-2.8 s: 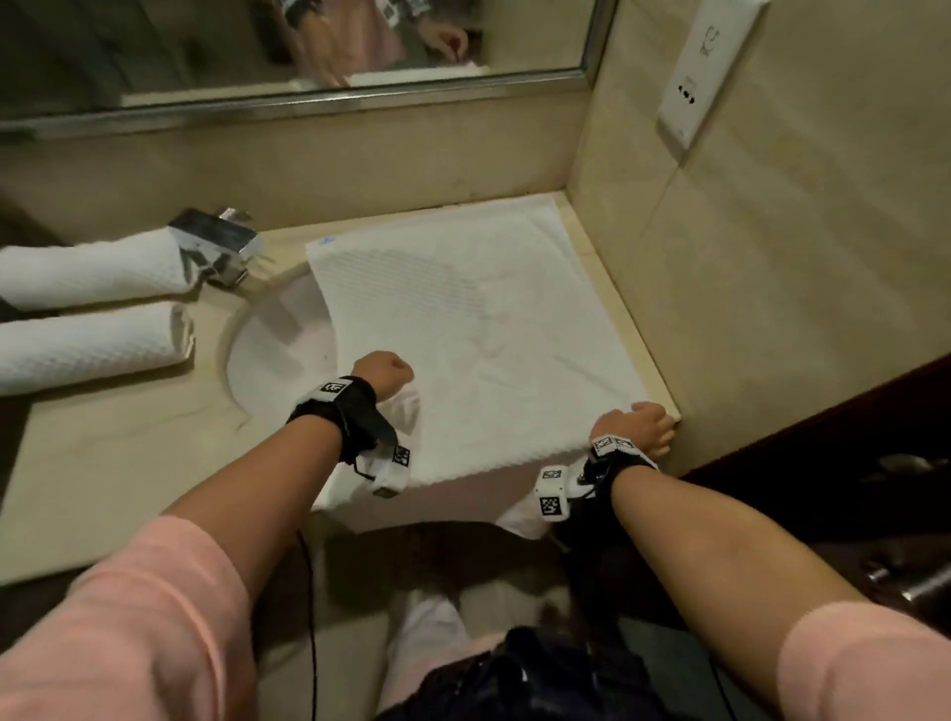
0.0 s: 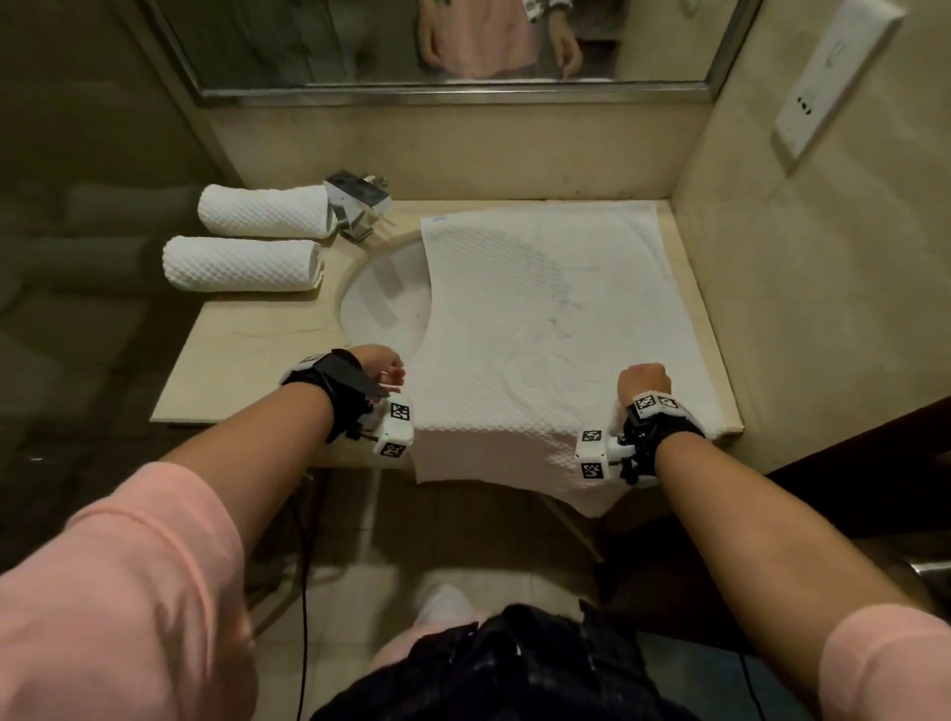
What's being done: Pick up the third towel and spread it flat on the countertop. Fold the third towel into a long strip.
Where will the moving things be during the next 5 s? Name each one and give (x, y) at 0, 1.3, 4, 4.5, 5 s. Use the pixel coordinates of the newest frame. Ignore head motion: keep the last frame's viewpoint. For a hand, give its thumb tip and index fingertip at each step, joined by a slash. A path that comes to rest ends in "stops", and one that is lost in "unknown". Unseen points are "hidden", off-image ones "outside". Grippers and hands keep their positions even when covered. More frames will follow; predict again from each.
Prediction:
white textured towel: (553, 339) (553, 339) (611, 344) (616, 360) (600, 357)
left hand: (396, 367)/(402, 373) (421, 327)/(423, 328) (592, 192)/(588, 148) (625, 237)/(638, 231) (558, 223)/(567, 212)
right hand: (635, 379)/(626, 380) (402, 348)/(435, 350) (714, 417)/(725, 421) (708, 389)/(710, 389) (625, 264)/(654, 247)

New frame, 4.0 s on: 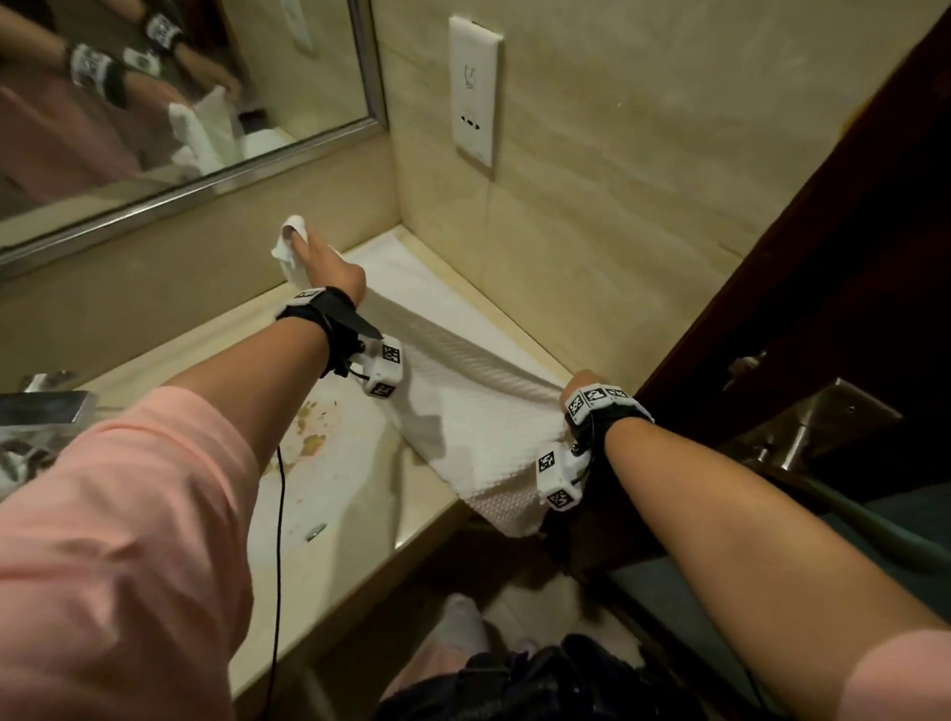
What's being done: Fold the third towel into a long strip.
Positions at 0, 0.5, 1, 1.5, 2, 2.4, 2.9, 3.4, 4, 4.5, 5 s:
left hand: (343, 266)/(309, 225) (396, 282)/(402, 268) (321, 295)/(321, 280) (320, 290)/(311, 274) (318, 269)/(314, 274) (304, 280)/(294, 280) (286, 283)/(281, 291) (289, 285)/(285, 284) (287, 287)/(286, 286) (291, 286)/(289, 284) (290, 284)/(303, 277)
right hand: (567, 397)/(574, 391) (545, 373)/(545, 370) (410, 302)/(422, 273) (367, 288)/(392, 251) (391, 257)/(412, 240) (394, 247)/(400, 243) (391, 236)/(393, 236) (385, 233)/(390, 235) (389, 232)/(391, 234) (390, 240)/(386, 230) (411, 233)/(398, 229)

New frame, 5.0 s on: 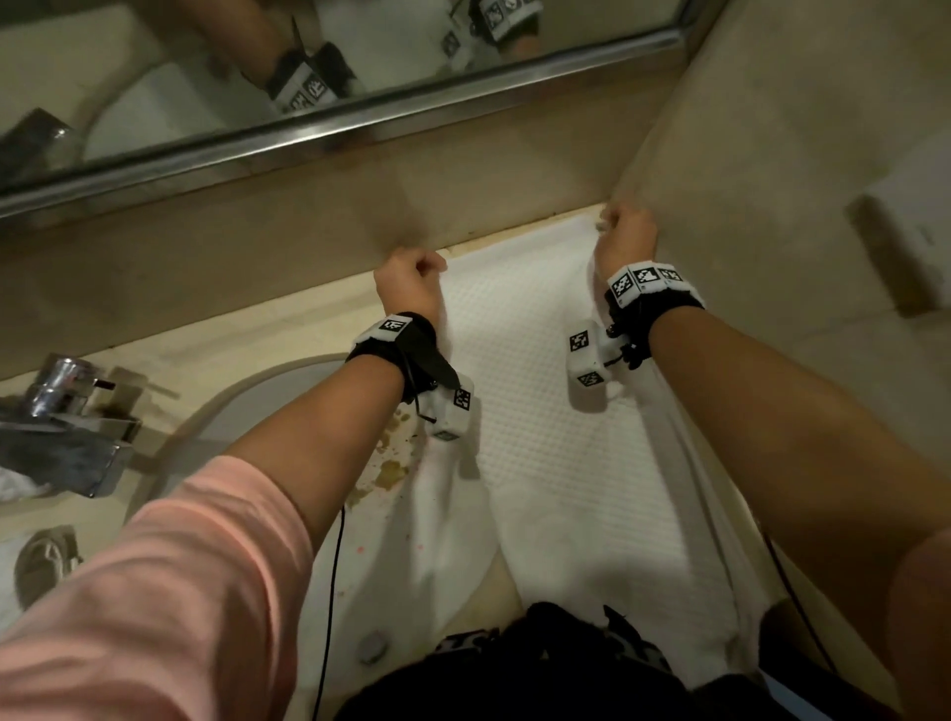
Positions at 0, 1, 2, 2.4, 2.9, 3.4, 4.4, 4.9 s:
white textured towel: (576, 443) (578, 450) (582, 449) (586, 451) (580, 450) (584, 459) (616, 463) (625, 447)
left hand: (424, 274)/(444, 268) (614, 348)/(642, 333) (641, 343)/(632, 335) (649, 328)/(655, 325) (636, 334)/(637, 338) (639, 385)/(643, 329) (726, 523)/(724, 513) (739, 525)/(739, 520)
right hand: (625, 238)/(605, 219) (693, 443)/(687, 450) (695, 443)/(699, 455) (702, 439)/(707, 449) (693, 440)/(699, 443) (713, 509)/(715, 537) (788, 642)/(764, 617) (754, 630)/(736, 619)

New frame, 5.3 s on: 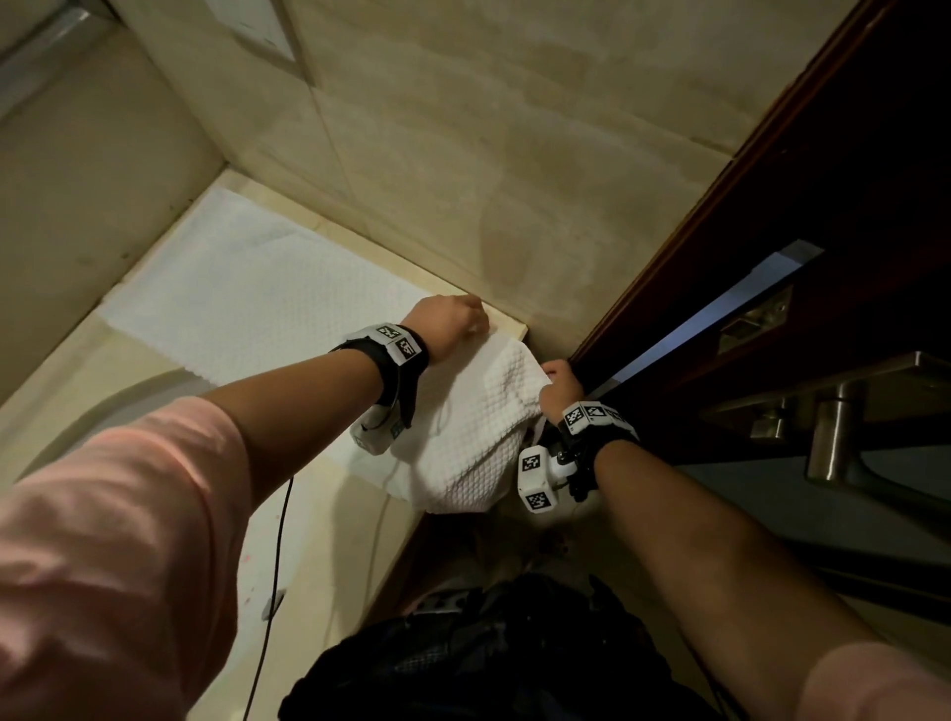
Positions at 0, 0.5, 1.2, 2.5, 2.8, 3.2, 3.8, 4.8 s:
white textured towel: (345, 320) (340, 333) (333, 340) (367, 371) (367, 385) (375, 395) (395, 413) (416, 432)
left hand: (475, 330)/(484, 327) (471, 342)/(486, 329) (390, 394)/(402, 388) (413, 523)/(438, 518) (470, 550)/(462, 528) (483, 575)/(481, 552) (484, 589)/(487, 585) (547, 609)/(538, 617)
right hand: (549, 387)/(543, 376) (507, 378)/(519, 369) (505, 385)/(510, 372) (520, 409)/(538, 402) (542, 425)/(544, 424) (565, 429)/(570, 421) (574, 460)/(579, 468) (624, 508)/(626, 521)

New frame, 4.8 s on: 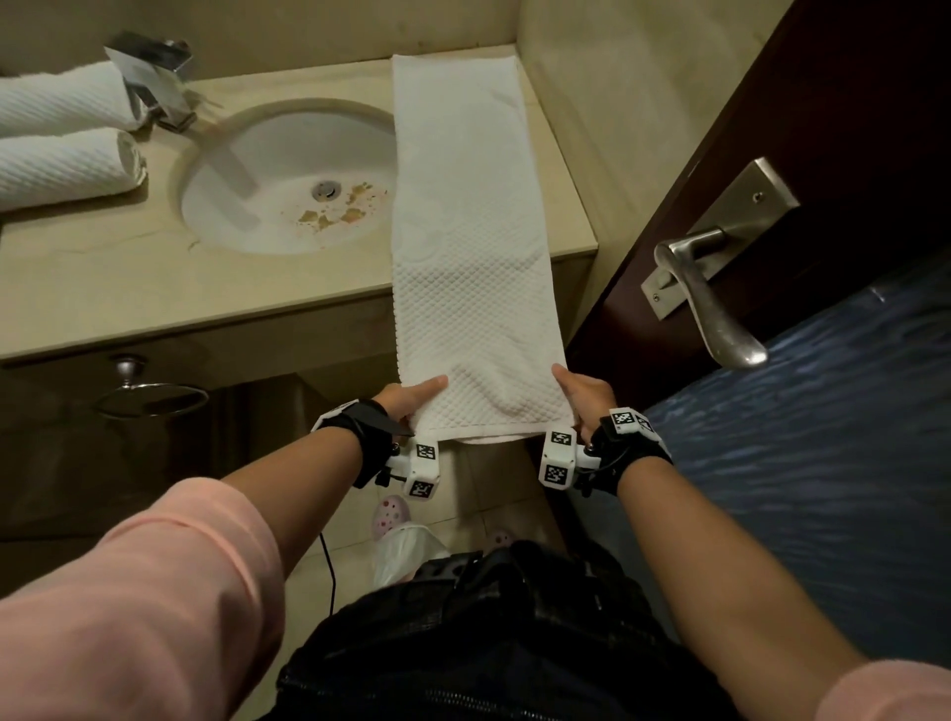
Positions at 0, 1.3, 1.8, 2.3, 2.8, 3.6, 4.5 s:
white textured towel: (473, 245) (471, 247) (470, 232) (466, 197) (466, 197) (465, 190) (465, 184)
left hand: (447, 380)/(436, 402) (419, 442)/(411, 442) (412, 412)/(400, 415) (400, 346)/(401, 344) (379, 221)/(376, 215) (406, 146)/(398, 154) (403, 148)/(394, 151)
right hand: (550, 373)/(544, 387) (549, 416)/(562, 409) (537, 414)/(542, 400) (518, 354)/(514, 358) (508, 245)/(519, 243) (512, 108)/(511, 106) (499, 92)/(507, 89)

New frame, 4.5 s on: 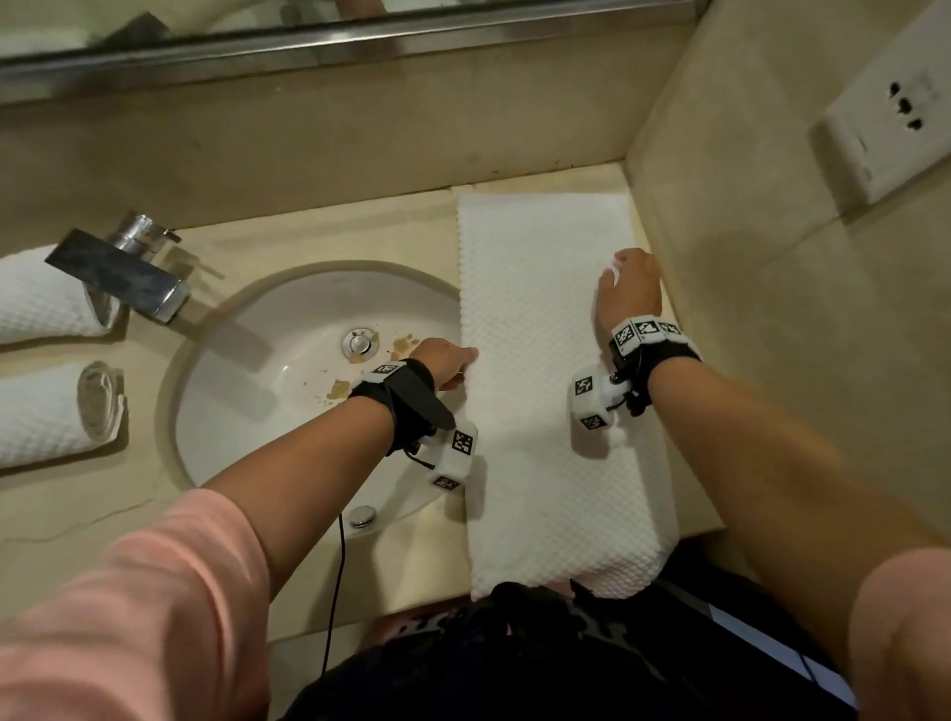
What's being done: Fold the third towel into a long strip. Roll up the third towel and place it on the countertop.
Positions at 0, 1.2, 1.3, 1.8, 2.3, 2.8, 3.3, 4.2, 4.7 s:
white textured towel: (553, 387) (567, 435) (569, 437) (562, 426) (561, 427) (561, 438) (559, 461) (556, 519) (567, 548)
left hand: (476, 350)/(465, 364) (480, 556)/(468, 541) (477, 577)/(472, 573) (486, 610)/(479, 595) (502, 600)/(493, 581) (491, 615)/(490, 600) (477, 604)/(480, 604) (486, 693)/(494, 684) outside
right hand: (611, 270)/(619, 257) (631, 545)/(664, 546) (627, 548)/(660, 547) (644, 580)/(633, 594) (613, 609)/(626, 618) (635, 634)/(635, 614) (645, 649)/(649, 633) (655, 661)/(685, 697) (652, 657)/(671, 684)

